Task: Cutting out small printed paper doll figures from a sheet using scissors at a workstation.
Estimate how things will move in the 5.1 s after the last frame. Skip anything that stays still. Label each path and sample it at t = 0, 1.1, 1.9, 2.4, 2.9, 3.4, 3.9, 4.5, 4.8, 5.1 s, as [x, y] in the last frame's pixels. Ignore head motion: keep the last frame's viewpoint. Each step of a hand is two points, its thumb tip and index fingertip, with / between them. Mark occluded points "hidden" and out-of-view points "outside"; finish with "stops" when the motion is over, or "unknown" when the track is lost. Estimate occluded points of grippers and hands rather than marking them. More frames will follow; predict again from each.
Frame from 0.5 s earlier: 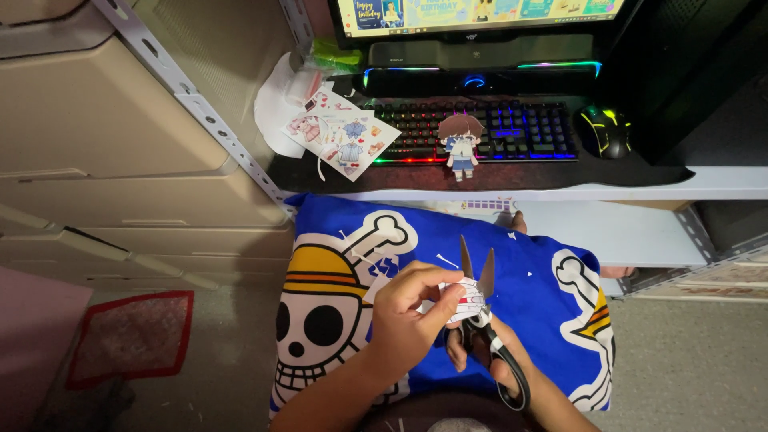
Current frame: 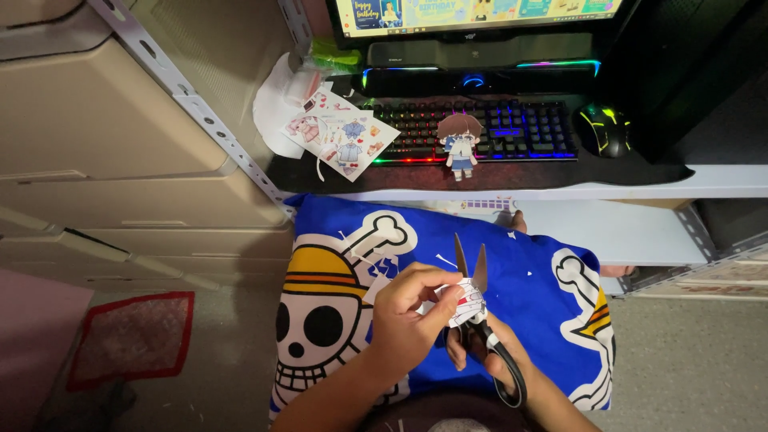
black-handled scissors: [476, 314] [475, 318] [520, 271] [503, 276] [468, 312] [468, 311] [467, 311] [467, 309] [470, 304] [464, 309]
small white and red paper doll cutout: [463, 300] [470, 304] [459, 314] [438, 276] [437, 275] [439, 277] [438, 277] [440, 277] [446, 273] [443, 261]
left hand: [457, 290]/[460, 280] [461, 294]/[457, 285] [467, 310]/[461, 269] [447, 284]/[446, 259] [446, 283]/[436, 246] [450, 285]/[441, 255] [449, 286]/[440, 256] [450, 287]/[441, 256] [458, 291]/[449, 265] [443, 277]/[444, 266]
right hand: [494, 361]/[444, 310] [482, 360]/[442, 312] [473, 316]/[482, 275] [476, 326]/[471, 281] [469, 365]/[443, 315] [473, 366]/[443, 305] [475, 366]/[440, 307] [480, 362]/[436, 311] [479, 357]/[436, 304] [474, 359]/[438, 320]

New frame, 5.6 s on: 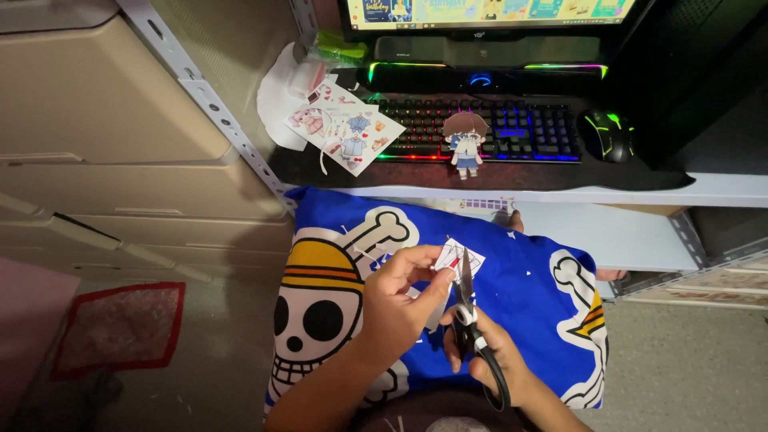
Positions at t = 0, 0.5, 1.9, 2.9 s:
right hand: [478, 365]/[442, 322] [479, 366]/[442, 325] [481, 365]/[443, 322] [494, 368]/[444, 326]

